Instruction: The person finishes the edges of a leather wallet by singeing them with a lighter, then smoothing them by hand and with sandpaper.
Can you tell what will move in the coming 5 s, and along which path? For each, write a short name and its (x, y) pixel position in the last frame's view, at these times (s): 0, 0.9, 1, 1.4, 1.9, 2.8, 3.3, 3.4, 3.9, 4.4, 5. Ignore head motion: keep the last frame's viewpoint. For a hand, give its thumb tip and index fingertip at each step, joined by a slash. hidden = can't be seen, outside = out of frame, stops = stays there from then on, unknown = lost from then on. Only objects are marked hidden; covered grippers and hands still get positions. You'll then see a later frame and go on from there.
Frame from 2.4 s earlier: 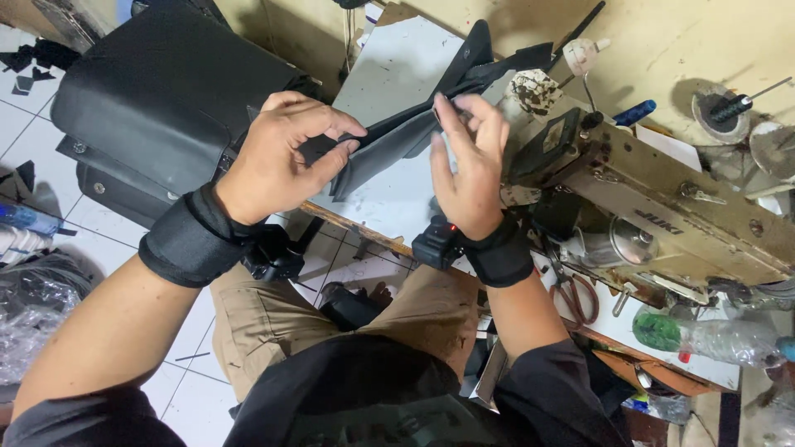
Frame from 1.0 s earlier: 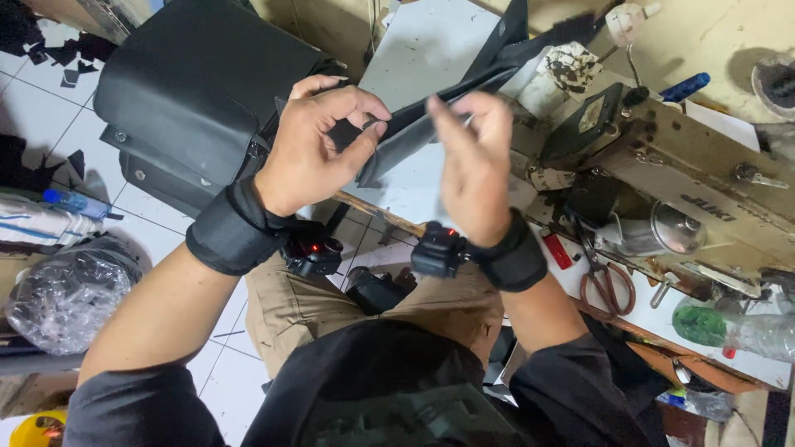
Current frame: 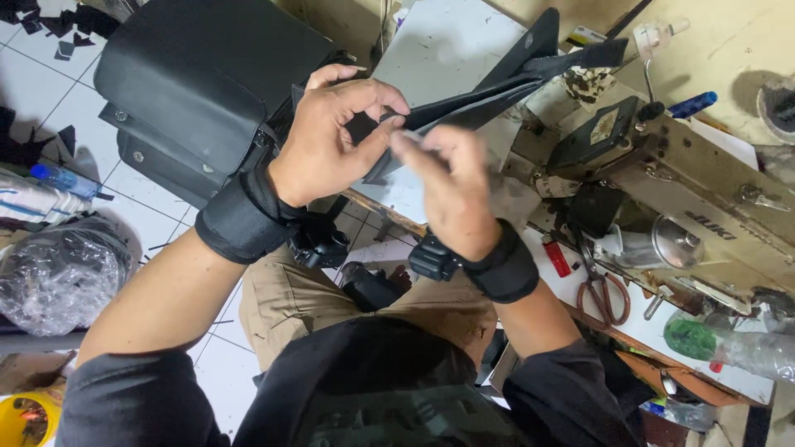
black leather wallet: (441, 114) (443, 120) (456, 118) (443, 117) (455, 121) (460, 125) (459, 126) (459, 130) (461, 125) (483, 111) (484, 116)
small folded sandpaper: (407, 138) hidden hidden hidden hidden hidden (452, 146) hidden hidden hidden hidden
left hand: (395, 127)/(403, 111) (400, 128)/(406, 119) (399, 126)/(406, 119) (397, 127)/(402, 118) (404, 130)/(409, 123) (408, 138)/(412, 130) (411, 139)/(415, 132) (411, 138)/(413, 132) (412, 134)/(416, 125) (460, 118)/(442, 117) (453, 120)/(427, 130)
right hand: (426, 161)/(400, 134) (480, 141)/(464, 108) (509, 130)/(496, 90) (485, 143)/(469, 104) (504, 149)/(487, 103) (471, 168)/(451, 130) (455, 181)/(431, 146) (439, 188)/(415, 155) (499, 157)/(484, 117) (507, 160)/(496, 115) (524, 162)/(519, 115)

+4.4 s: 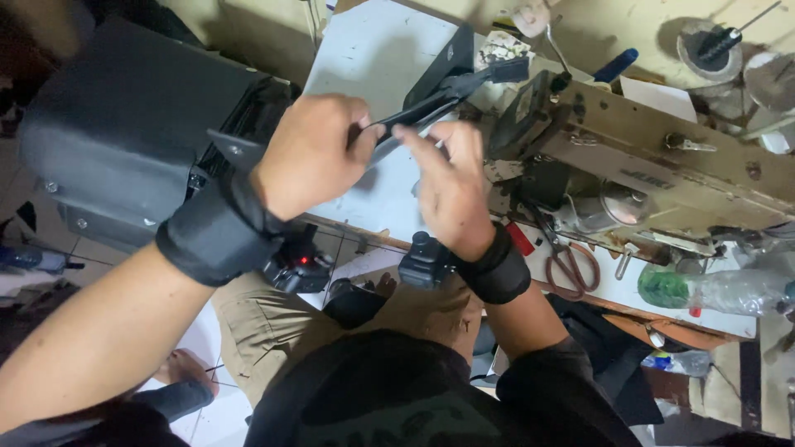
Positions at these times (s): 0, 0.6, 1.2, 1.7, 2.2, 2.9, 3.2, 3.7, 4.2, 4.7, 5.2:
small folded sandpaper: hidden hidden hidden hidden hidden (422, 103) (444, 90) (425, 99) (423, 104) (417, 111) (432, 95)
left hand: (376, 132)/(360, 135) (370, 135)/(348, 151) (364, 127)/(346, 142) (361, 124)/(341, 135) (359, 124)/(341, 136) (358, 124)/(340, 134) (360, 127)/(340, 139) (362, 127)/(342, 137) (362, 127)/(345, 136) stops
right hand: (433, 162)/(407, 123) (452, 159)/(431, 117) (439, 124)/(429, 89) (426, 130)/(414, 95) (444, 121)/(444, 82) (426, 131)/(417, 91) (430, 121)/(425, 82) (431, 128)/(419, 91) (433, 132)/(423, 94) (430, 140)/(418, 99) (435, 130)/(425, 91)

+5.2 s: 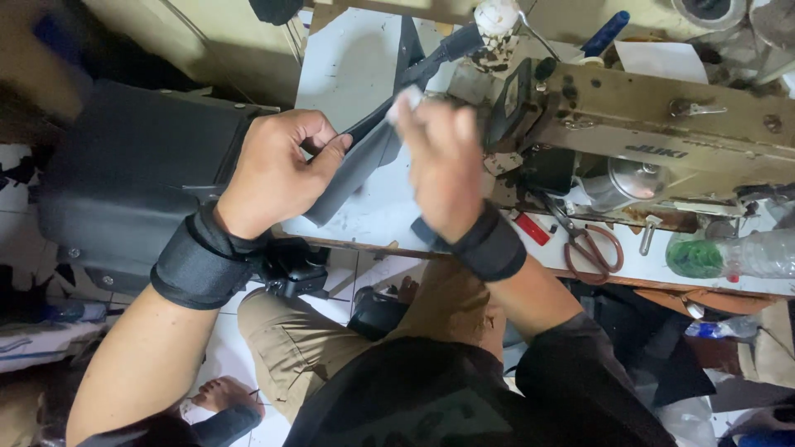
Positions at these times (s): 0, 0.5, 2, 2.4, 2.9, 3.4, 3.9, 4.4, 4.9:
black leather wallet: (369, 137) (377, 134) (382, 141) (381, 148) (385, 149) (387, 154) (376, 161) (377, 161) (384, 153)
small folded sandpaper: (407, 99) (439, 87) (457, 105) (455, 129) (455, 125) (435, 125) (411, 132) (414, 137) (442, 114)
left hand: (346, 142)/(332, 155) (347, 143)/(329, 158) (349, 154)/(332, 166) (340, 163)/(324, 173) (353, 162)/(337, 173) (358, 162)/(345, 169) (353, 162)/(335, 172) stops
right hand: (417, 134)/(399, 97) (450, 122)/(432, 81) (450, 132)/(445, 98) (443, 131)/(459, 93) (443, 124)/(444, 115) (430, 128)/(432, 129) (429, 132)/(422, 123) (424, 129)/(423, 122) (444, 112)/(444, 112)

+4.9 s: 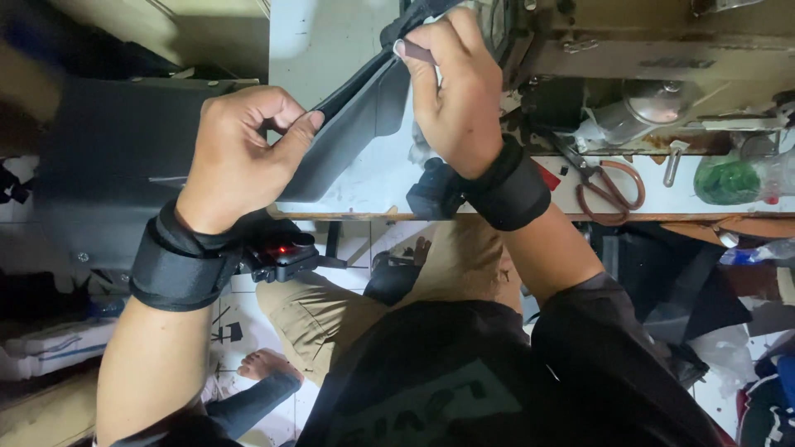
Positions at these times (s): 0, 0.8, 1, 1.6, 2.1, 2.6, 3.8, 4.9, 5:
black leather wallet: (354, 106) (358, 99) (361, 101) (353, 111) (358, 101) (310, 52) (319, 107) (321, 99) (316, 93)
small folded sandpaper: (412, 51) (409, 38) (421, 49) (402, 81) (409, 46) (381, 117) (375, 78) (441, 75) (431, 54)
left hand: (316, 119)/(298, 134) (324, 117)/(306, 133) (325, 120)/(308, 137) (329, 118)/(312, 131) (331, 117)/(313, 131) (286, 50)/(278, 63) (303, 65)/(282, 17) (257, 98)/(219, 59) (241, 89)/(197, 66)
right hand: (415, 48)/(415, 48) (407, 34)/(411, 38) (402, 42)/(411, 47) (385, 71)/(401, 51) (397, 44)/(411, 44) (337, 139)/(354, 70) (362, 80)/(360, 60) (417, 72)/(412, 62) (410, 54)/(404, 37)

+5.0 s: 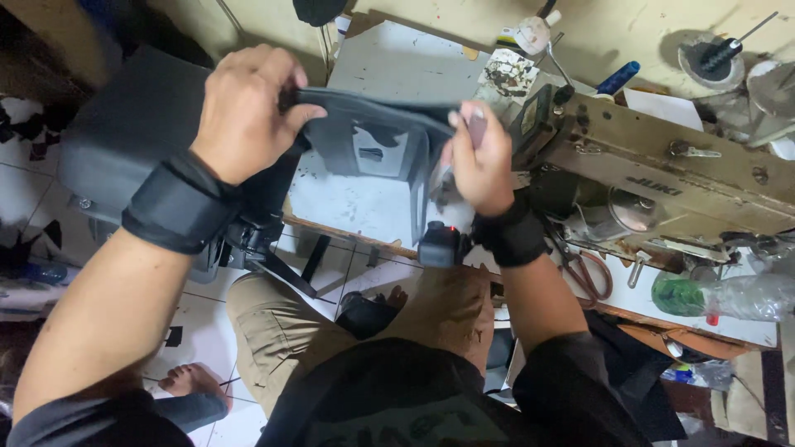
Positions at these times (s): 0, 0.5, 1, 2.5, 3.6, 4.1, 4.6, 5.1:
black leather wallet: (376, 132) (372, 128) (375, 119) (365, 121) (391, 125) stops
small folded sandpaper: (475, 128) (440, 152) (467, 100) (390, 98) (373, 126) (343, 147) (352, 144) (358, 139)
left hand: (319, 112)/(294, 85) (315, 114)/(299, 96) (314, 148)/(317, 112) (337, 150)/(337, 138) (353, 156)/(340, 148) (344, 157)/(337, 146) (343, 158)/(341, 154) (346, 156)/(343, 147)
right hand: (458, 123)/(457, 110) (423, 166)/(432, 131) (452, 111)/(462, 82) (389, 124)/(377, 90) (372, 154)/(352, 129) (367, 165)/(344, 145) (385, 154)/(359, 132) (378, 149)/(369, 123)

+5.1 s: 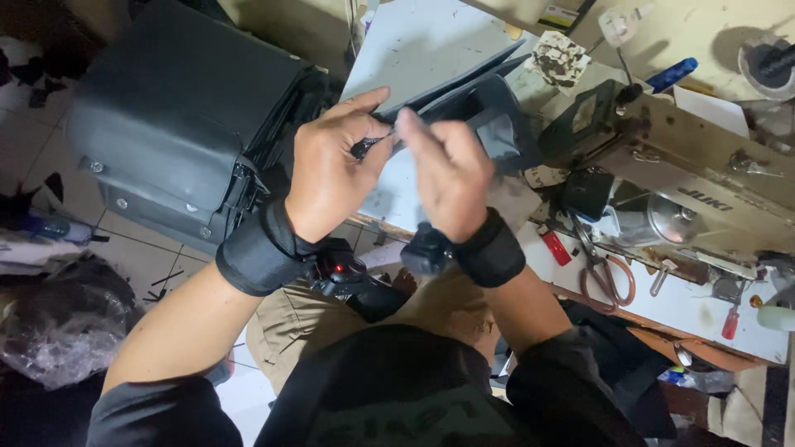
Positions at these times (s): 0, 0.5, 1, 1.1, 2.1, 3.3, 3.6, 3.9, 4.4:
black leather wallet: (447, 106) (458, 100) (436, 110) (453, 100) (440, 105) (459, 108) (440, 120) (452, 122) (430, 125)
small folded sandpaper: (405, 122) (436, 104) (464, 86) (413, 114) (399, 125) (436, 116) (474, 94) (518, 95) (450, 114)
left hand: (388, 138)/(387, 128) (394, 137)/(386, 123) (392, 141)/(388, 129) (388, 140)/(386, 126) (378, 141)/(376, 136) (392, 142)/(391, 134) (393, 144)/(391, 138) (393, 146)/(396, 141) (394, 153)/(396, 146)
right hand: (424, 133)/(421, 105) (448, 116)/(446, 83) (449, 106)/(454, 95) (437, 114)/(444, 103) (427, 145)/(406, 115) (437, 117)/(442, 101) (473, 118)/(476, 82) (518, 114)/(523, 80) (472, 145)/(456, 112)

